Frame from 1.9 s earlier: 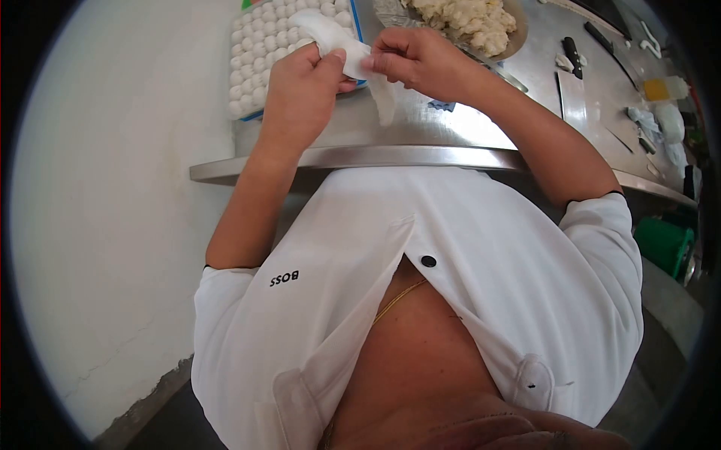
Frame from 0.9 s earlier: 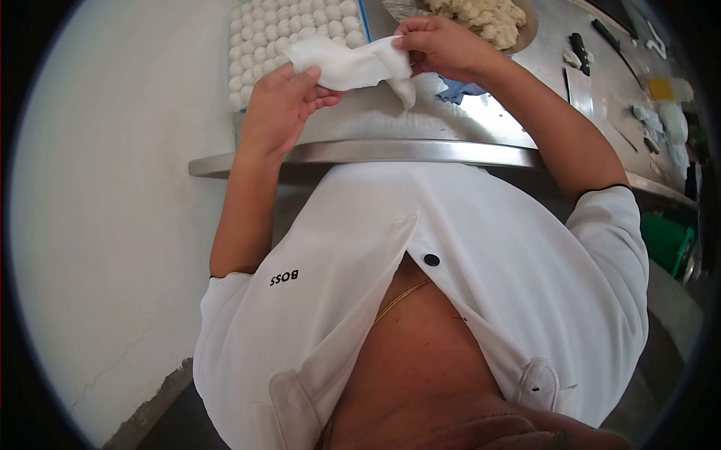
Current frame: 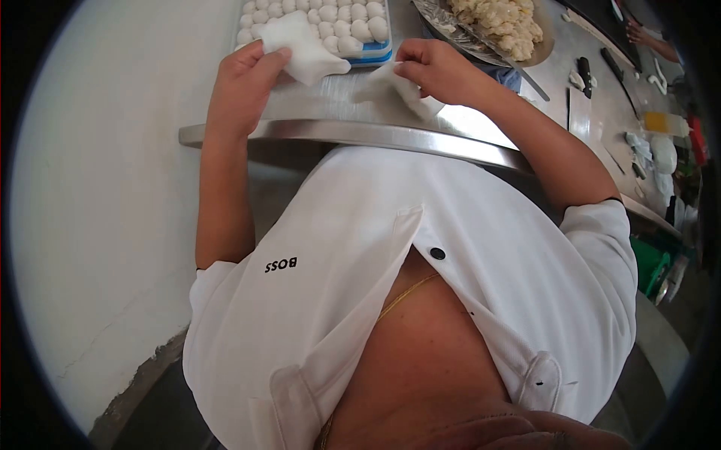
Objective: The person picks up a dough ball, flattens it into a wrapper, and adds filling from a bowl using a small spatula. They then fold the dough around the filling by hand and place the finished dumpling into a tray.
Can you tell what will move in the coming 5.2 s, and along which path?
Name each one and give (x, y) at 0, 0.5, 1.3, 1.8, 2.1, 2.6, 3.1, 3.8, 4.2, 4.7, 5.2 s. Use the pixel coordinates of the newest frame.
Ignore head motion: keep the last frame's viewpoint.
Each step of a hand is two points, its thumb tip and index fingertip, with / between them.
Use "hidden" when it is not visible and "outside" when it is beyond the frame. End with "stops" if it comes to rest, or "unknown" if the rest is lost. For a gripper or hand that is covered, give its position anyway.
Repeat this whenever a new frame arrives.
round white dough wrapper: (299, 49) (277, 47) (281, 72) (339, 59) (343, 57) (391, 40) (417, 45) (405, 33) (400, 47) (429, 52) (417, 53)
round white dough wrapper: (397, 90) (387, 76) (411, 100) stops
left hand: (279, 46)/(293, 40) (249, 44)/(263, 39) (248, 61)/(264, 54) (327, 63)/(337, 68) (321, 53)/(332, 52) (366, 66)/(383, 51) (393, 24)/(406, 26) (403, 41)/(408, 31) (396, 49)/(401, 43) (425, 61)/(432, 58) (410, 58)/(418, 56)
right hand: (395, 65)/(400, 66) (401, 37)/(400, 42) (399, 87)/(403, 88) unknown

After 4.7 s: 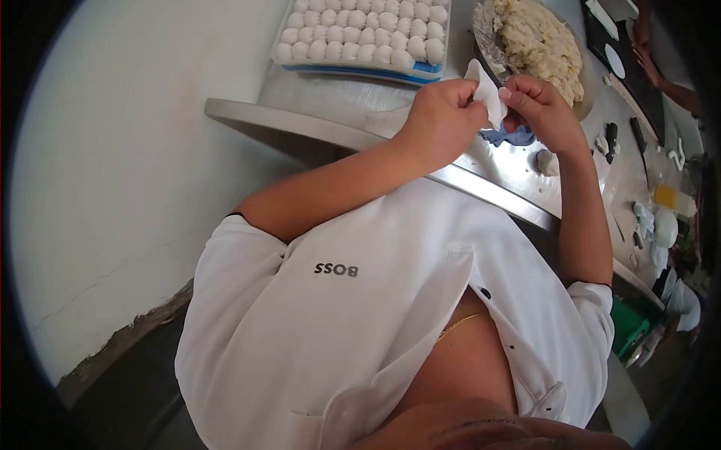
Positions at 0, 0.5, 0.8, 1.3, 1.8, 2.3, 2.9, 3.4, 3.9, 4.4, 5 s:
round white dough wrapper: (487, 93) (473, 90) (471, 82) (471, 83) (472, 80) (472, 80) (470, 81) (473, 96) (471, 89) stops
left hand: (483, 103)/(488, 100) (468, 95)/(475, 94) (469, 83)/(474, 79) (473, 89)/(475, 79) (470, 80)/(475, 76) (471, 81)/(475, 76) (459, 75)/(468, 68) (467, 91)/(477, 82) (462, 85)/(468, 78) (472, 72)/(466, 61) (469, 73)/(465, 64)
right hand: (501, 86)/(502, 104) (495, 84)/(497, 99) (488, 90)/(491, 102) (491, 93)/(492, 101) (491, 91)/(494, 101) (494, 90)/(494, 96) (490, 96)/(493, 104) (489, 95)/(488, 102) (492, 90)/(490, 98) (494, 82)/(490, 90) (499, 79)/(489, 83)

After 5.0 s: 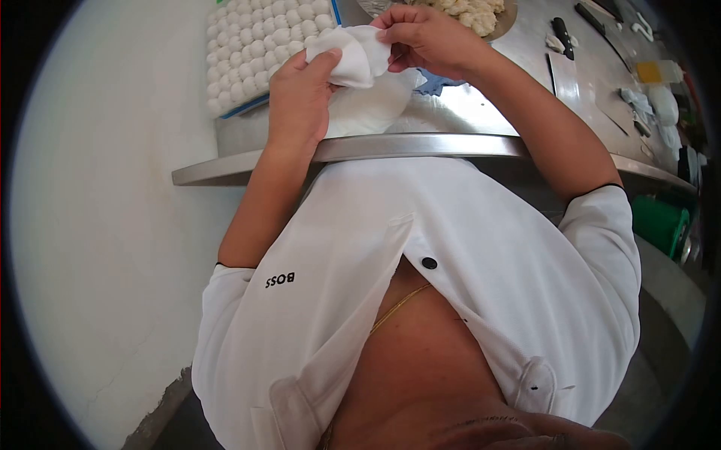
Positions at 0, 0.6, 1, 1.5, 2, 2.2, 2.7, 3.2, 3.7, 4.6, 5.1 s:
round white dough wrapper: (354, 54) (363, 59) (357, 53) (315, 67) (291, 87) (281, 95) (257, 119) (308, 85) (315, 85) (329, 90) (328, 89)
round white dough wrapper: hidden hidden hidden (276, 105) (239, 154) (227, 174) (228, 170) stops
left hand: (337, 47)/(339, 40) (341, 57)/(349, 50) (322, 54)/(331, 48) (220, 111)/(240, 86) (118, 188)/(119, 163) (123, 193)/(124, 169) (234, 127)/(248, 102) (272, 103)/(284, 75) (302, 90)/(301, 64) (315, 97)/(321, 70) (314, 95)/(320, 69)
right hand: (377, 34)/(372, 43) (374, 28)/(370, 36) (379, 24)/(378, 29) (359, 20)/(351, 25) (222, 137)/(223, 128) (252, 198)/(242, 180) (255, 84)/(256, 86) (340, 51)/(344, 47) (329, 93)/(336, 87) (337, 84)/(341, 96) (332, 77)/(343, 89)

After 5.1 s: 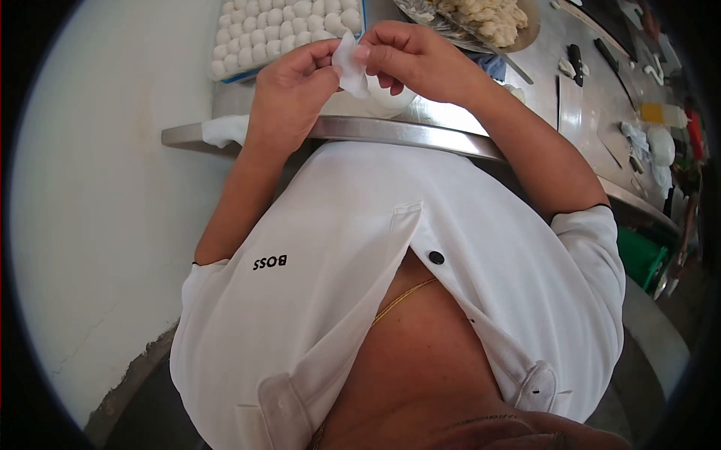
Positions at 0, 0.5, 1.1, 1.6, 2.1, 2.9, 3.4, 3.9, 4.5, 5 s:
round white dough wrapper: (350, 64) (353, 70) (351, 52) (345, 46) (367, 49) (363, 47) (364, 48) (365, 47) (381, 24) (378, 15)
round white dough wrapper: hidden hidden hidden hidden hidden hidden hidden hidden (349, 57) (321, 49)
left hand: (334, 68)/(345, 44) (337, 51)/(348, 46) (335, 45)/(339, 38) (350, 49)/(346, 40) (341, 43)/(342, 40) (340, 43)/(340, 38) (344, 45)/(342, 38) (354, 37)/(348, 34) (334, 31)/(339, 30) (281, 36)/(299, 29)
right hand: (359, 53)/(365, 68) (363, 49)/(363, 59) (369, 41)/(374, 46) (364, 52)/(361, 51) (374, 27)/(371, 34) (379, 24)/(374, 31) (377, 25)/(373, 29) (375, 29)/(369, 34) (390, 7)/(381, 11) outside

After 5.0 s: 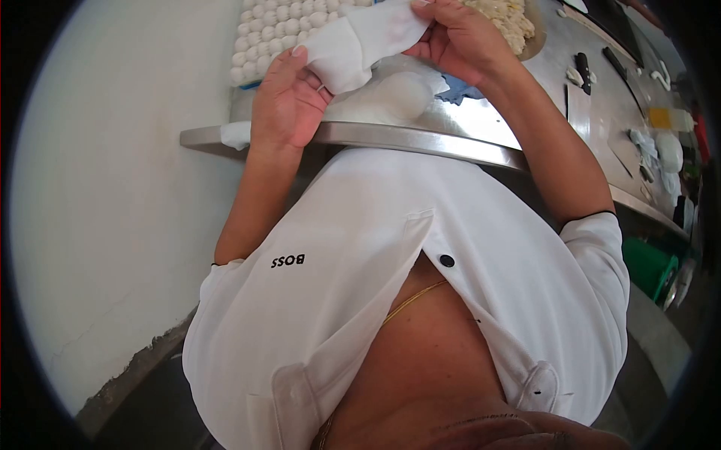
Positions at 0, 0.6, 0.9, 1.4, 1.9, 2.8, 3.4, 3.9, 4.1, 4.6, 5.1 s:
round white dough wrapper: (389, 27) (387, 25) (386, 30) (390, 40) (391, 31) (388, 31) (406, 69) hidden hidden hidden (335, 68)
round white dough wrapper: (336, 58) (315, 59) (317, 64) (323, 60) (326, 61) (286, 64) (306, 116) (332, 130) (335, 123) (321, 135) (321, 135)
left hand: (298, 45)/(315, 40) (263, 52)/(283, 38) (262, 55)/(289, 39) (280, 52)/(287, 37) (281, 58)/(291, 38) (229, 64)/(246, 46) (319, 150)/(319, 131) (329, 149)/(339, 134) (327, 148)/(332, 132) (307, 132)/(310, 123) (320, 44)/(364, 53)
right hand: (413, 2)/(390, 6) outside outside/(399, 1) (409, 8)/(394, 11) outside outside (396, 39)/(400, 45) (394, 59)/(403, 58) (390, 61)/(398, 59) (398, 39)/(404, 41) (352, 93)/(356, 71)

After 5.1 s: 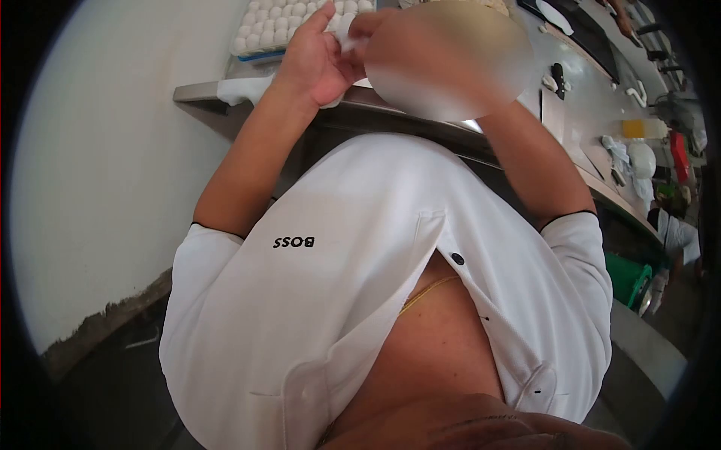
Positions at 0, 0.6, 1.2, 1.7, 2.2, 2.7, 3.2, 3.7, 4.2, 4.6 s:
round white dough wrapper: (344, 30) (304, 33) (315, 26) (360, 15) (387, 27) (403, 31) (405, 17) (403, 8) (383, 3) (408, 5)
small metal spatula: hidden hidden (454, 21) (452, 20) (464, 32) (456, 33) (432, 27) (439, 26) (459, 30) (437, 34)
left hand: (334, 11)/(369, 25) (292, 2)/(323, 5) (302, 6)/(321, 10) outside/(365, 5) (398, 0)/(400, 12) (409, 1)/(414, 10) outside outside outside outside
right hand: (357, 48)/(361, 35) (438, 32)/(456, 20) (470, 45)/(467, 44) (476, 40)/(468, 36) (485, 46)/(478, 43) (477, 51)/(470, 46) (464, 62)/(456, 45) (477, 63)/(467, 42) (485, 53)/(482, 44) (436, 38)/(446, 26)

